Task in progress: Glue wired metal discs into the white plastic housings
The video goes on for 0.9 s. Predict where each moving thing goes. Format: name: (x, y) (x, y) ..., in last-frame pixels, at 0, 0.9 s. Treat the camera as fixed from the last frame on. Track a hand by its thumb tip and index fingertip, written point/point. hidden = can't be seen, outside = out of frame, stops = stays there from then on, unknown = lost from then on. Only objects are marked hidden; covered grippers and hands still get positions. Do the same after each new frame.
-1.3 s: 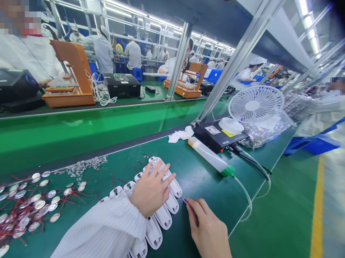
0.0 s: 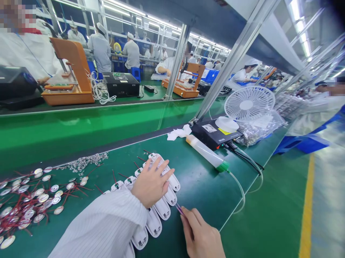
right hand: (184, 218)/(179, 209) (191, 222)/(179, 208)

